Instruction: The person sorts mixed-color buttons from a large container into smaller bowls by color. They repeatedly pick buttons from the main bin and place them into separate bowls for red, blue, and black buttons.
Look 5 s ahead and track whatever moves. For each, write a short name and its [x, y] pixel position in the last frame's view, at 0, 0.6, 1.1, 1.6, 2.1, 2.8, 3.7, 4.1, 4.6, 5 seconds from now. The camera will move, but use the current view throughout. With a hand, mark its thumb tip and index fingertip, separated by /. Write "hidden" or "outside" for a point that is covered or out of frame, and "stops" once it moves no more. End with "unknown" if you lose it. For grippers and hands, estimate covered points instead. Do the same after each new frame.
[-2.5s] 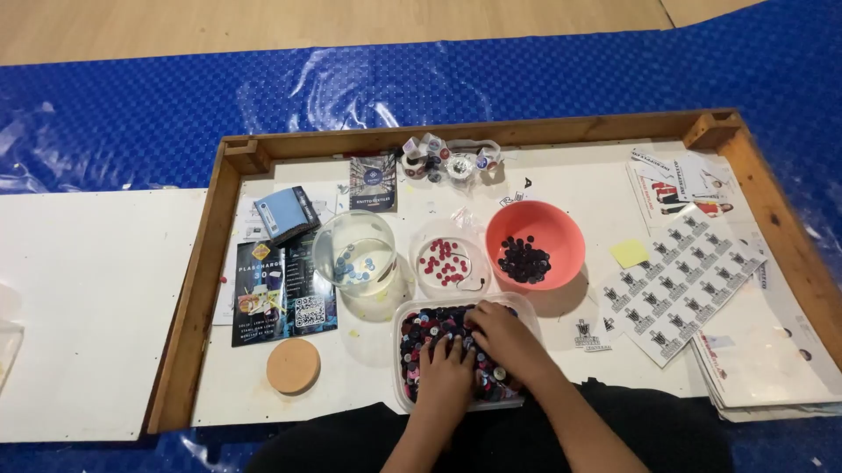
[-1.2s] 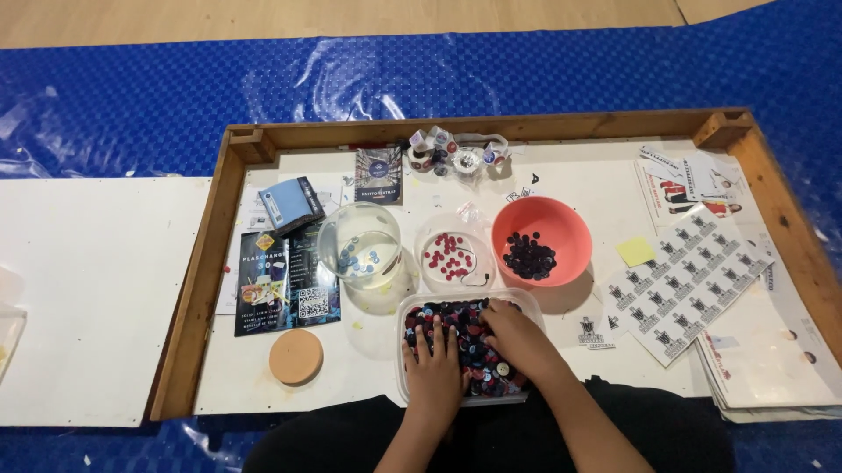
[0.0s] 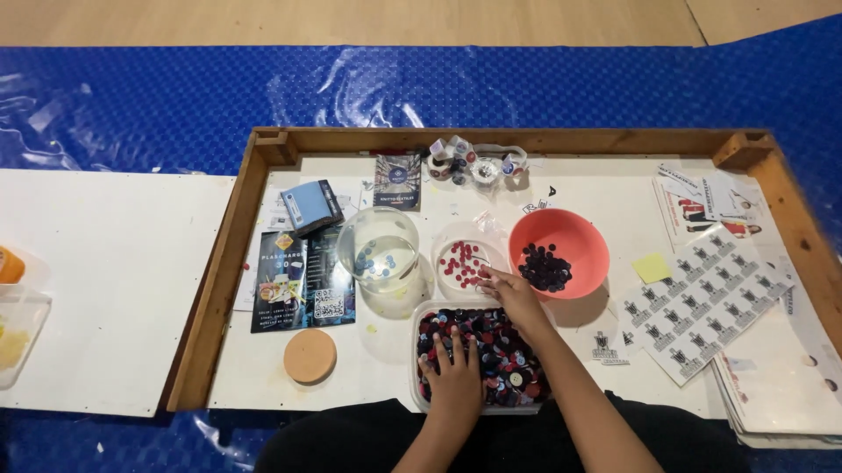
small black button: hidden hidden hidden hidden hidden hidden hidden hidden [501, 294] [559, 272]
left hand: [489, 380]/[473, 337] [484, 381]/[472, 340] [482, 382]/[471, 354] [475, 378]/[464, 370] [467, 366]/[456, 353] [463, 361]/[453, 346] [465, 365]/[455, 346] [463, 364]/[451, 345] [464, 365]/[451, 342] [464, 366]/[451, 350]
right hand: [493, 275]/[481, 265] [494, 328]/[487, 315] [502, 349]/[500, 352] [489, 346]/[491, 346] [477, 337]/[477, 334] [478, 333]/[473, 334] [520, 299]/[509, 288] [470, 341]/[464, 334] [499, 302]/[493, 300] [564, 278]/[559, 269]

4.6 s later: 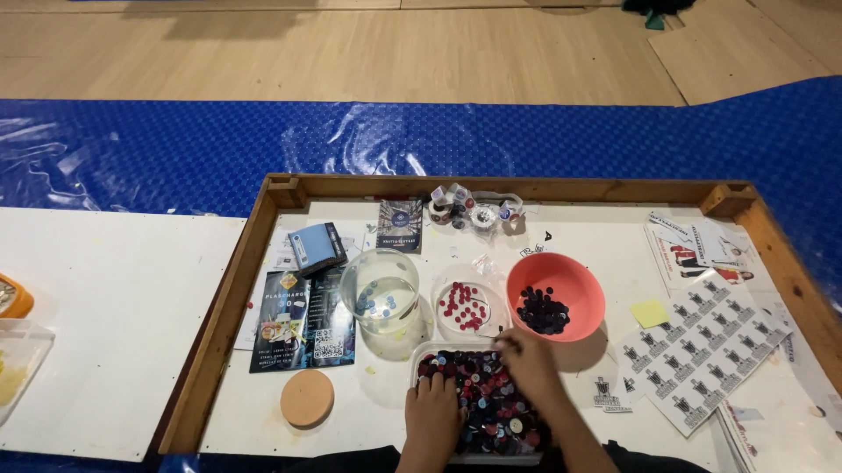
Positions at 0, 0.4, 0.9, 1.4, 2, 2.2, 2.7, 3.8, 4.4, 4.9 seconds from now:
small black button: [500, 336] [557, 315] hidden hidden hidden hidden hidden hidden hidden hidden
small black button: hidden hidden hidden [474, 368] [498, 354] [545, 331] [551, 329] hidden hidden hidden
left hand: [464, 410]/[451, 386] [464, 412]/[451, 394] [463, 409]/[448, 393] [463, 410]/[450, 393] [472, 401]/[461, 384] [464, 401]/[461, 386] [491, 415]/[494, 393] [479, 407]/[490, 391] [467, 422]/[480, 395] [501, 417]/[507, 397]
right hand: [498, 344]/[492, 342] [562, 321]/[557, 312] [460, 388]/[454, 374] [475, 374]/[470, 374] [496, 357]/[491, 355] [546, 334]/[543, 325] [558, 336]/[547, 332] [502, 427]/[491, 425] [505, 401]/[502, 399] [514, 370]/[509, 371]

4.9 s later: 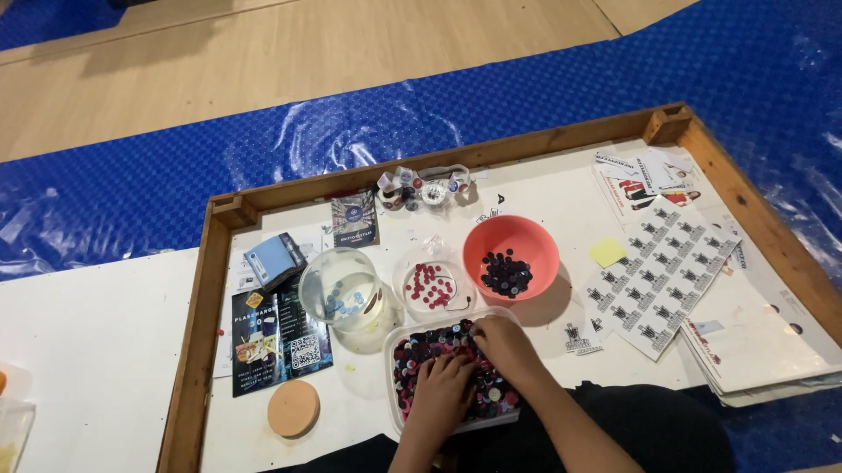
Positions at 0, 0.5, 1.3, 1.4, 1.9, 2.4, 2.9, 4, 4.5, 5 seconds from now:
small dark button: hidden hidden [472, 333] [469, 338] [482, 335] [515, 277] hidden hidden hidden hidden
left hand: [474, 384]/[478, 363] [469, 381]/[466, 375] [461, 372]/[456, 370] [460, 373]/[454, 368] [467, 379]/[463, 351] [474, 376]/[469, 367] [468, 352]/[476, 349] [342, 307]/[333, 293] [483, 355]/[483, 355] [466, 356]/[472, 358]
right hand: [480, 336]/[475, 338] [478, 353]/[474, 355] [472, 336]/[474, 346] [469, 342]/[471, 347] [478, 339]/[480, 346] [521, 279]/[515, 270] [506, 286]/[500, 278] [507, 325]/[503, 323] [516, 370]/[506, 376] [515, 355]/[511, 354]

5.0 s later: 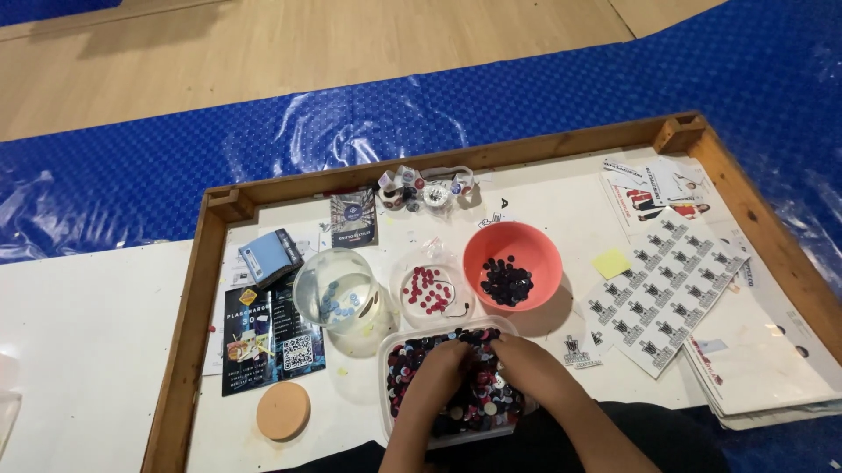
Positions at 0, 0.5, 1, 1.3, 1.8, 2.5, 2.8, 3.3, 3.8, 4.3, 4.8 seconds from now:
light blue button: hidden hidden [441, 331] [447, 338] [320, 313] [330, 310] hidden hidden hidden hidden hidden
small black button: hidden hidden hidden hidden [443, 354] [500, 296] [509, 298] hidden hidden hidden hidden
left hand: [459, 365]/[465, 367] [456, 367]/[464, 366] [443, 340]/[444, 326] [448, 344]/[450, 337] [318, 318]/[317, 313] [333, 317]/[335, 309] [388, 314]/[389, 309] [482, 366]/[485, 361] [488, 373]/[485, 369] [499, 368]/[495, 350] [466, 358]/[482, 357]
right hand: [510, 367]/[505, 365] [511, 403]/[481, 366] [491, 375]/[481, 361] [473, 365]/[474, 353] [456, 372]/[452, 374] [501, 308]/[497, 296] [512, 311]/[506, 303] [511, 359]/[502, 367] [497, 354]/[492, 352] [507, 349]/[502, 352] [495, 338]/[495, 348]

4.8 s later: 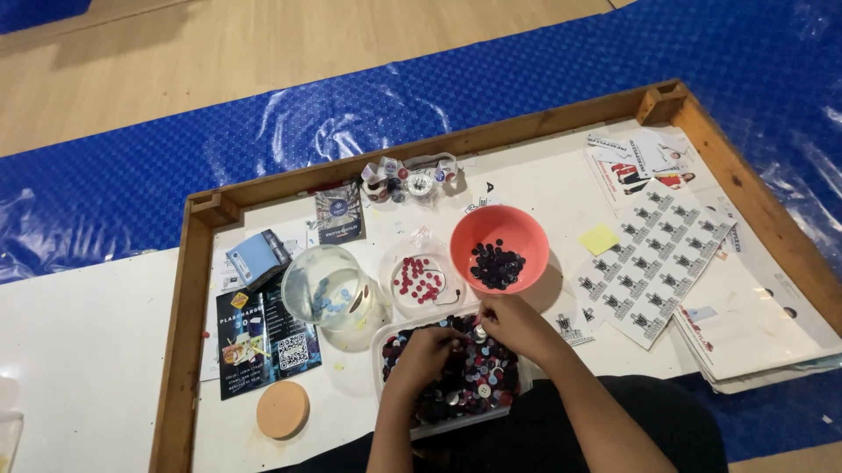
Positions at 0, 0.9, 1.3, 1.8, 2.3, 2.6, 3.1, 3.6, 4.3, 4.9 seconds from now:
small black button: [463, 342] [412, 311] [439, 319] [506, 268] hidden hidden hidden hidden hidden hidden
left hand: [455, 343]/[471, 340] [407, 314]/[416, 309] [434, 323]/[446, 316] [329, 309]/[316, 290] [425, 315]/[426, 314] [444, 348]/[440, 348] [435, 381]/[430, 367] [424, 347]/[429, 330] [436, 337]/[445, 332] [430, 341]/[436, 330]
right hand: [482, 321]/[482, 330] [447, 356]/[449, 359] [444, 321]/[439, 318] [508, 272]/[504, 265] [463, 353]/[460, 336] [471, 359]/[457, 356] [459, 332]/[454, 335] [456, 345]/[466, 353] [452, 316]/[449, 319] [460, 316]/[455, 316]

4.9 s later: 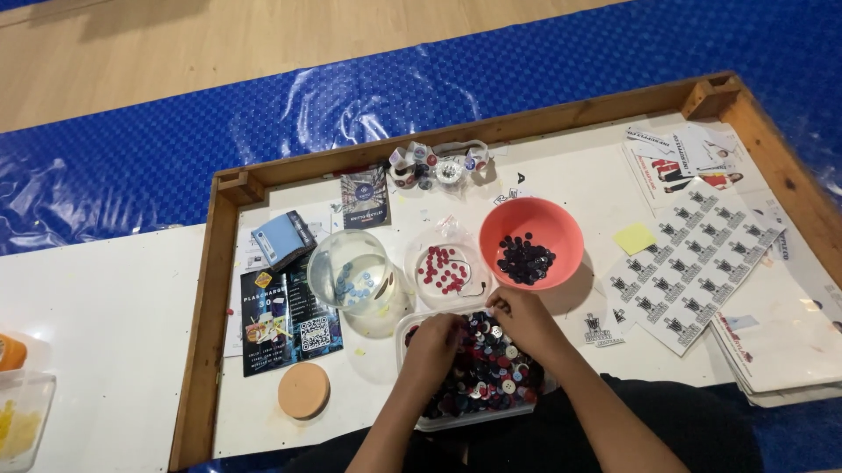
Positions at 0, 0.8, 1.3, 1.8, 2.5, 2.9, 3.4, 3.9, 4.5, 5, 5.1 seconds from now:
left hand: [458, 334]/[464, 323] [461, 345]/[468, 335] [467, 393]/[465, 376] [438, 350]/[447, 339] [355, 286]/[358, 284] [367, 288]/[368, 279] [438, 322]/[441, 316] [347, 287]/[329, 269] [441, 332]/[434, 333] [443, 329]/[444, 333] [446, 333]/[447, 332]
right hand: [491, 311]/[485, 310] [497, 338]/[495, 343] [473, 342]/[461, 325] [503, 347]/[482, 362] [505, 347]/[510, 351] [488, 335]/[481, 328] [474, 331]/[472, 317] [449, 375]/[458, 339] [492, 361]/[495, 358] [474, 339]/[468, 323] [473, 343]/[466, 330]

